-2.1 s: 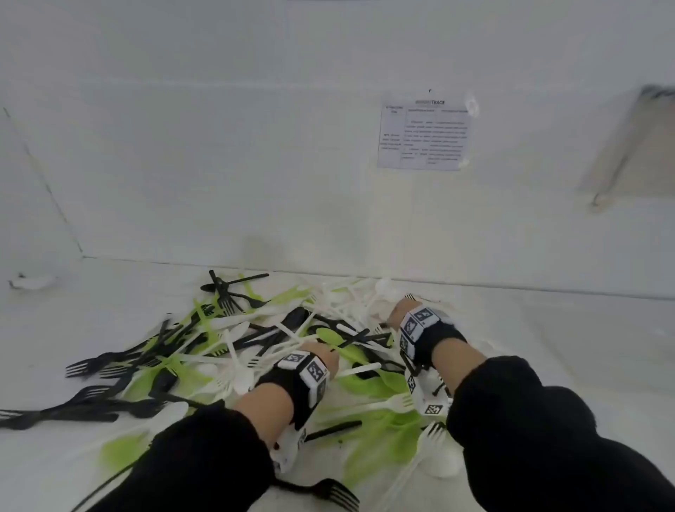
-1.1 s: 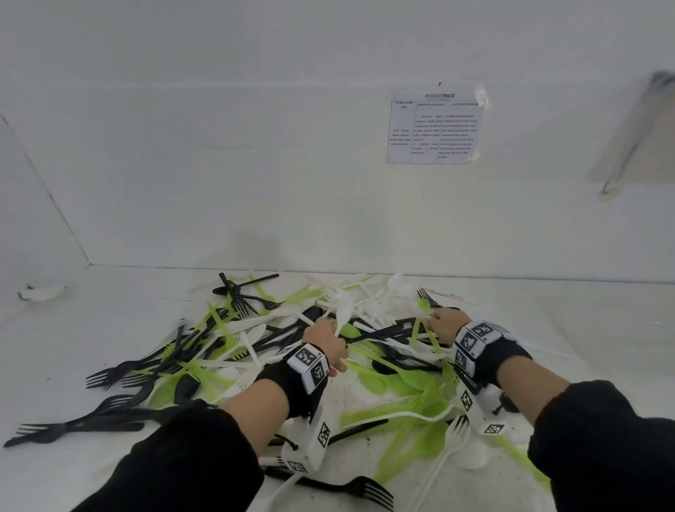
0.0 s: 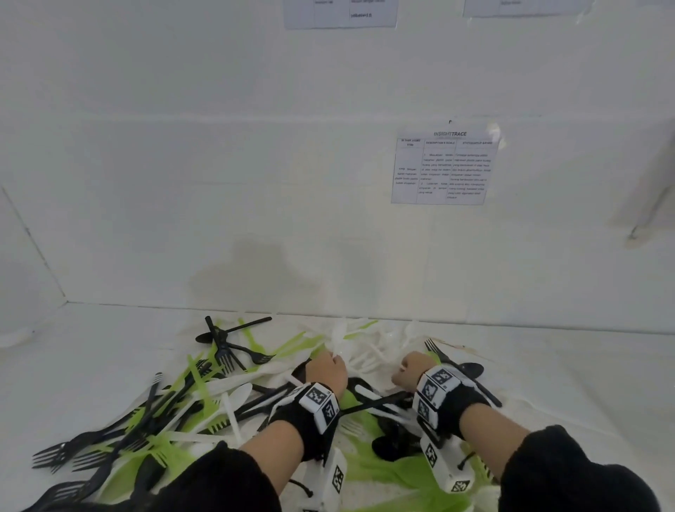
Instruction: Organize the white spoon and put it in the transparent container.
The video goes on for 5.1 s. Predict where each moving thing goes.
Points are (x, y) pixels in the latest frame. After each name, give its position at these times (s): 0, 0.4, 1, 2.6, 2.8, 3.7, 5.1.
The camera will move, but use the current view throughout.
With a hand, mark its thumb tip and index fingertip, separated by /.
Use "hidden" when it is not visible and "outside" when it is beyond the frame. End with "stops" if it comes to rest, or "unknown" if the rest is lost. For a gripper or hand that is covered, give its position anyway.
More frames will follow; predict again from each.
bunch of white plastic cutlery: (335, 344) (397, 325) (412, 328) (361, 322) (374, 321) (380, 315) (341, 312)
left hand: (334, 355)/(336, 372) (392, 337)/(393, 352) (416, 350)/(407, 348) (358, 338)/(356, 344) (371, 339)/(369, 346) (373, 330)/(367, 337) (339, 332)/(341, 338)
right hand: (393, 376)/(403, 380) (448, 332)/(454, 339) (437, 344)/(436, 355) (427, 335)/(424, 342) (422, 338)/(426, 339) (406, 348)/(409, 357) (388, 341)/(402, 333)

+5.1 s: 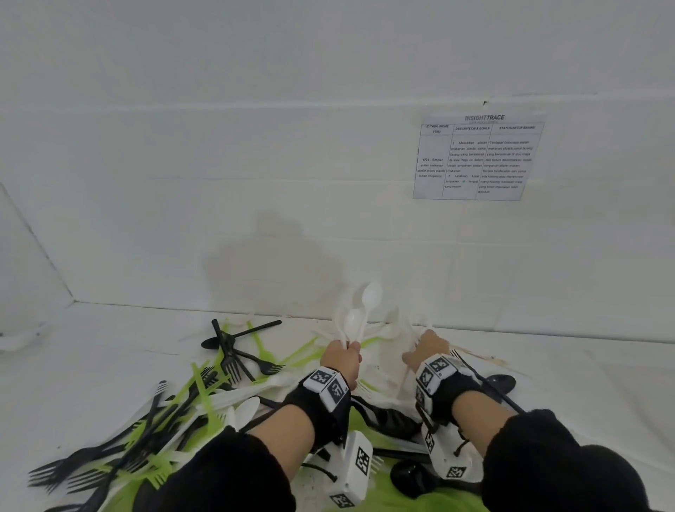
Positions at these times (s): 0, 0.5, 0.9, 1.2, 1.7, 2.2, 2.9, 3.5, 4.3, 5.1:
bunch of white plastic cutlery: (355, 321) (365, 327) (381, 335) (390, 346) (384, 361) (381, 360) (381, 364) (380, 367) (370, 383) (374, 401)
left hand: (353, 343)/(355, 350) (367, 348)/(369, 357) (381, 355)/(383, 362) (361, 344)/(370, 359) (375, 360)/(378, 373) (392, 371)/(379, 403) (378, 379)/(384, 401) (364, 383)/(369, 408) (362, 376)/(375, 388) (376, 396)/(382, 399)
right hand: (407, 353)/(423, 343) (416, 307)/(418, 309) (389, 327)/(406, 323) (399, 322)/(411, 313) (384, 337)/(395, 326) (386, 337)/(395, 323) (386, 349)/(393, 340) (397, 352)/(398, 344) (367, 373)/(361, 376) (370, 386)/(358, 398)

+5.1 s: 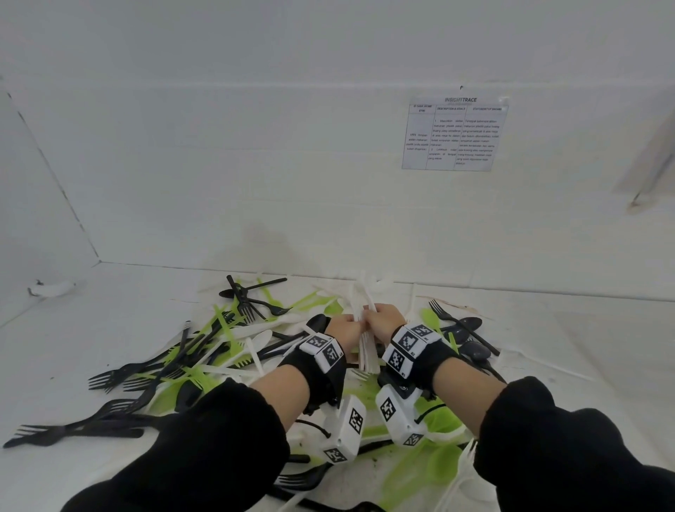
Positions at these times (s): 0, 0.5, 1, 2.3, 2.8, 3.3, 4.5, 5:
bunch of white plastic cutlery: (366, 327) (363, 332) (365, 331) (362, 336) (364, 337) (357, 340) (302, 309) (313, 312)
white plastic fork: hidden hidden hidden hidden hidden hidden (339, 310) (358, 276)
left hand: (367, 324)/(372, 327) (361, 335)/(369, 335) (368, 335)/(376, 337) (365, 337)/(370, 331) (367, 336)/(377, 330) (352, 318)/(367, 331) (311, 300)/(311, 304) (321, 305)/(322, 307)
right hand: (363, 315)/(354, 325) (357, 325)/(357, 327) (358, 313)/(355, 327) (372, 315)/(374, 318) (360, 317)/(362, 321) (352, 328)/(356, 327) (353, 279)/(351, 285) (363, 286)/(367, 283)

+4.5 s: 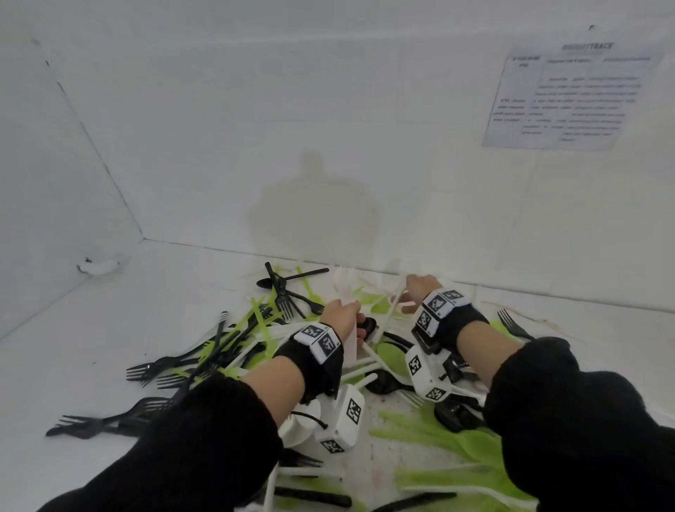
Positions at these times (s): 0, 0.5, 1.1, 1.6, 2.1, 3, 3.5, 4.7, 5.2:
bunch of white plastic cutlery: (347, 315) (360, 318) (346, 312) (373, 314) (382, 325) (376, 328) (367, 330) (376, 334) (379, 335)
white plastic fork: (388, 315) (413, 275) (427, 267) (388, 293) (389, 309) hidden hidden hidden hidden
left hand: (358, 304)/(358, 309) (369, 311)/(370, 314) (354, 301)/(356, 308) (381, 303)/(388, 308) (386, 313)/(394, 323) (389, 322)/(389, 322) (383, 325)/(383, 323) (382, 325)/(389, 323) (386, 329)/(390, 324)
right hand: (407, 280)/(404, 286) (418, 288)/(422, 284) (431, 262)/(430, 264) (385, 282)/(387, 287) (386, 281)/(387, 299) (395, 294)/(391, 304) (422, 317)/(429, 316) (385, 301)/(380, 313) (386, 316)/(394, 332)

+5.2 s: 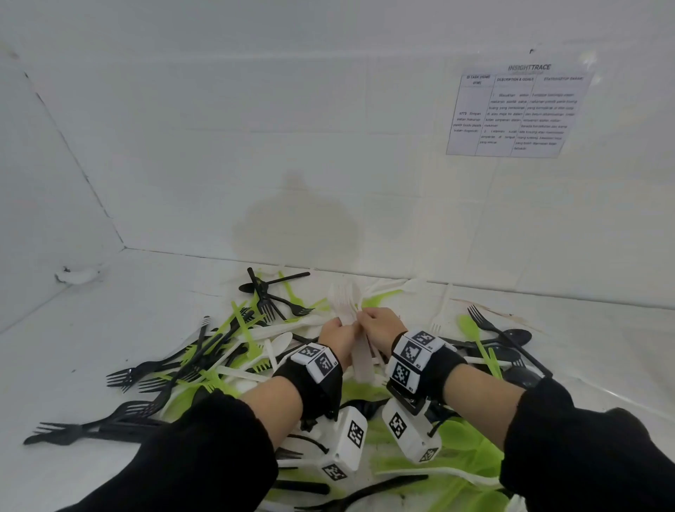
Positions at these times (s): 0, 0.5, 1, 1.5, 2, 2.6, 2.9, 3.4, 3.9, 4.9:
bunch of white plastic cutlery: (355, 331) (357, 336) (339, 330) (313, 318) (323, 318) (324, 322) (330, 327) (334, 330) (349, 332) (355, 335)
few white plastic utensils: hidden hidden hidden hidden (367, 276) (376, 249) (403, 303) (395, 303) (378, 325) (380, 329)
left hand: (362, 325)/(366, 321) (361, 328)/(367, 322) (351, 324)/(350, 321) (325, 313)/(323, 311) (337, 319)/(332, 316) (336, 319)/(332, 317) (342, 325)/(337, 322) (340, 322)/(341, 321) (352, 312)/(357, 314) (359, 314)/(356, 324)
right hand: (362, 313)/(369, 327) (365, 320)/(357, 317) (377, 302)/(367, 300) (366, 298)/(360, 295) (376, 272)/(378, 275) (387, 257)/(386, 249) (410, 317)/(414, 292) (402, 298)/(386, 292) (386, 326)/(359, 311) (385, 310)/(385, 327)

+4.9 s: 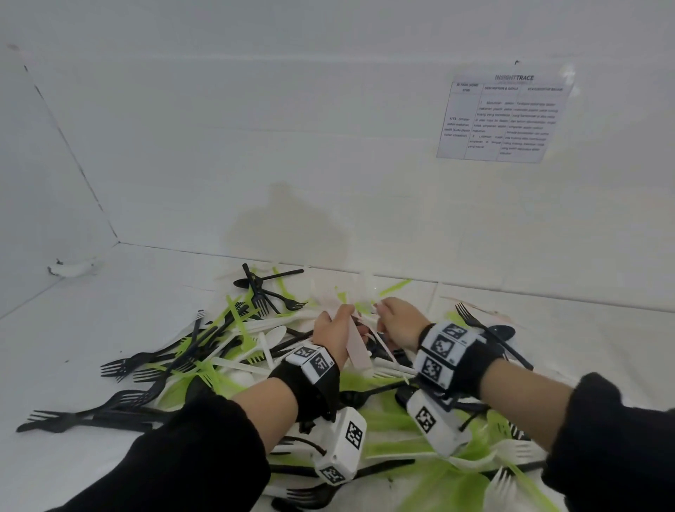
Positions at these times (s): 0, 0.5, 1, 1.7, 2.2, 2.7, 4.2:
bunch of white plastic cutlery: (347, 327) (351, 336) (355, 340) (359, 345) (352, 345) (349, 345) (356, 356)
left hand: (351, 307)/(348, 317) (351, 320)/(359, 324) (358, 331)/(366, 327) (363, 328)/(367, 334) (364, 336)/(364, 337) (360, 337)/(362, 337) (367, 347)/(369, 350)
right hand: (376, 303)/(376, 320) (369, 322)/(373, 334) (359, 324)/(357, 331) (366, 329)/(371, 324) (413, 333)/(408, 327) (427, 319)/(421, 303) (472, 333)/(463, 329)

